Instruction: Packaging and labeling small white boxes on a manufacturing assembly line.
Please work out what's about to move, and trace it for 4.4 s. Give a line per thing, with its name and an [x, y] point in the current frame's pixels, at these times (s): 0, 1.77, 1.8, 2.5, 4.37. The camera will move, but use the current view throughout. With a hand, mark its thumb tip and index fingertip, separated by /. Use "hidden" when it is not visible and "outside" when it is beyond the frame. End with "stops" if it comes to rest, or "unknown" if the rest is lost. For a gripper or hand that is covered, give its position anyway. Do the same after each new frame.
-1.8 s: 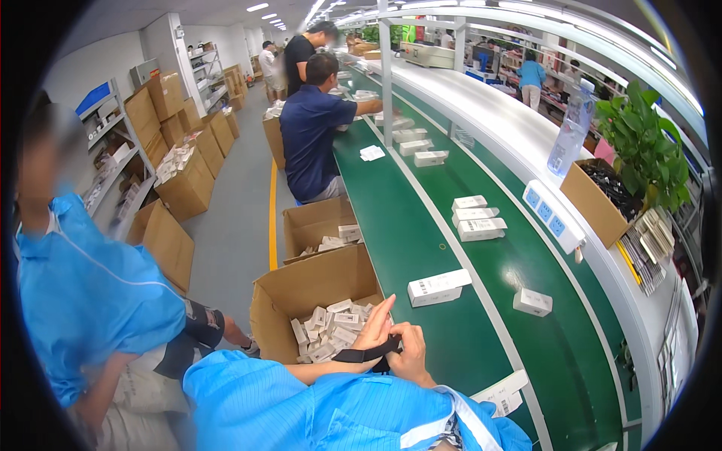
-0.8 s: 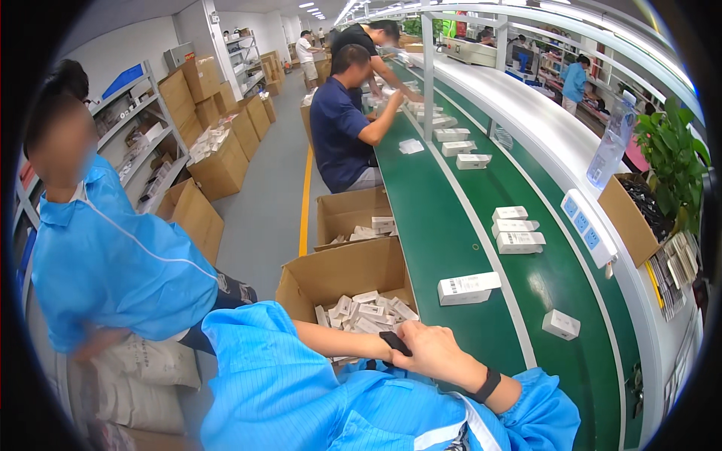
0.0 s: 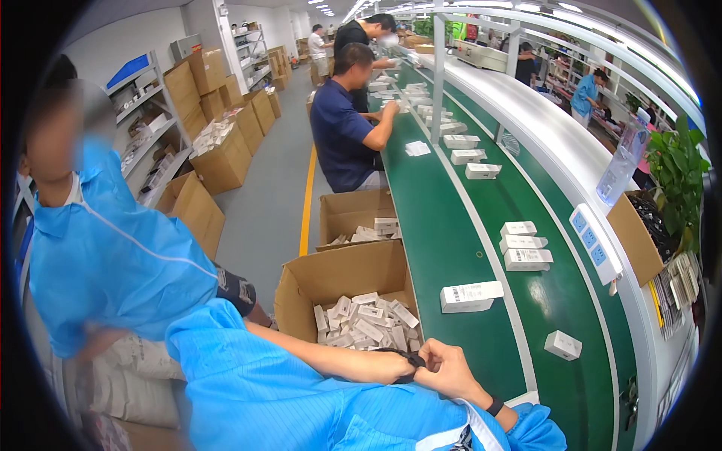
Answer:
left hand: [407, 389]/[414, 378] [297, 386]/[295, 384] [297, 385]/[295, 384] [294, 374]/[293, 376] outside
right hand: [417, 372]/[426, 365] [443, 396]/[445, 394] [443, 396]/[445, 394] [449, 394]/[451, 392] outside

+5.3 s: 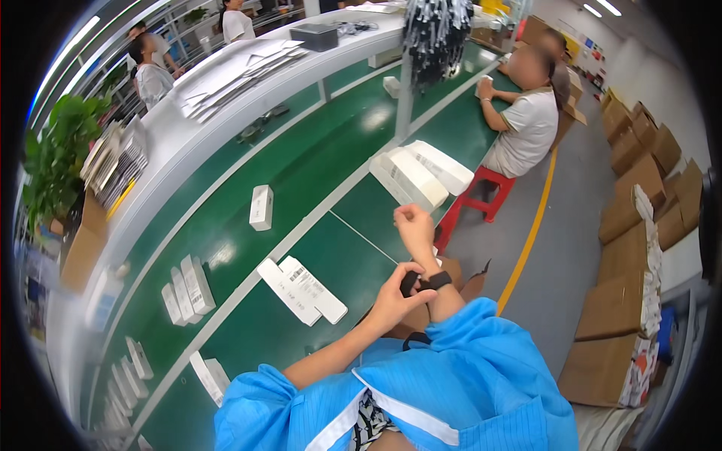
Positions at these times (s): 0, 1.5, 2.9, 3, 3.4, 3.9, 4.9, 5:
black wrist strap device with cable: hidden hidden [375, 240] [372, 236] [370, 248] [352, 255] [340, 258] [340, 258]
black wrist strap device with cable: [426, 282] hidden [386, 268] [385, 254] [378, 227] [387, 222] [378, 220] [378, 220]
left hand: [430, 290]/[421, 271] [403, 248]/[393, 239] [381, 247]/[375, 245] [377, 244]/[371, 243] [378, 234]/[371, 230] [354, 246]/[347, 236] outside/[361, 449] [338, 433]/[331, 428]
right hand: [402, 213]/[402, 213] [396, 242]/[392, 231] [388, 259]/[389, 250] [383, 259]/[385, 249] [375, 247]/[380, 232] [386, 214]/[396, 211] [375, 294]/[367, 292] [363, 306]/[350, 305]

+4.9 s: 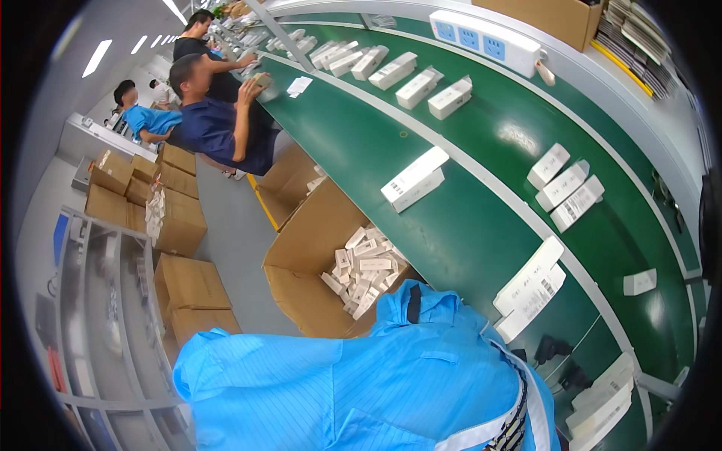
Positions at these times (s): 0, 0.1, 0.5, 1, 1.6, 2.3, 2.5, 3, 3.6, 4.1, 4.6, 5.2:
black wrist strap device with cable: [519, 356] [519, 356] [519, 356] [519, 356] [519, 356] [519, 356] [519, 356] [519, 356] [519, 356] [519, 356] [543, 379] [572, 330]
black wrist strap device with cable: [552, 350] [552, 350] [552, 350] [552, 350] [552, 350] [552, 350] [552, 350] [552, 350] [552, 350] [552, 350] [552, 350] [582, 343]
left hand: [353, 336]/[356, 329] [380, 322]/[385, 312] [477, 336]/[477, 332] [462, 340]/[458, 329] [444, 334]/[445, 330] [434, 269]/[422, 279] [374, 265]/[366, 271] [273, 119]/[270, 121] [303, 156]/[299, 155] [479, 331]/[504, 333] [509, 395]/[520, 407] [552, 365]/[556, 369]
right hand: [516, 374]/[520, 364] [510, 368]/[514, 353] [500, 351]/[508, 350] [483, 356]/[480, 342] [462, 352]/[460, 343] [497, 377]/[493, 370] [504, 423]/[495, 421] [425, 450]/outside [400, 449]/outside outside outside unknown

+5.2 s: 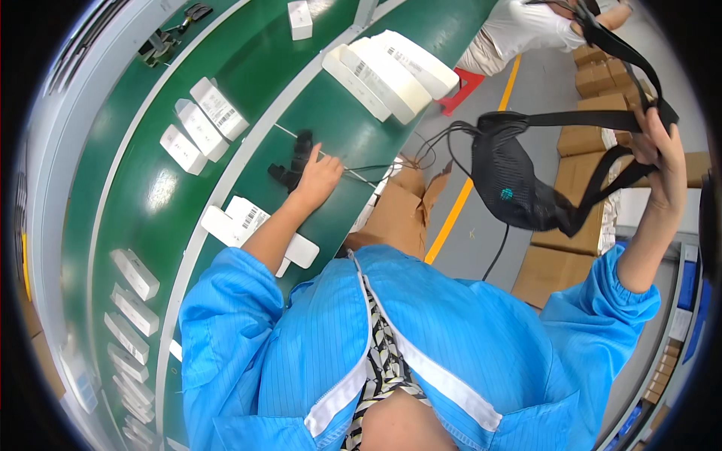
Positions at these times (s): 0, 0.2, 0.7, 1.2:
black waist bag with straps: [513, 180] [485, 142] [421, 160] [342, 153]
left hand: [335, 174]/[340, 166] [392, 174]/[378, 114] [384, 151]/[374, 140] [327, 173]/[322, 170]
right hand: [645, 110]/[640, 118] [589, 83]/[589, 80] [388, 67]/[395, 62] [257, 168]/[268, 146]

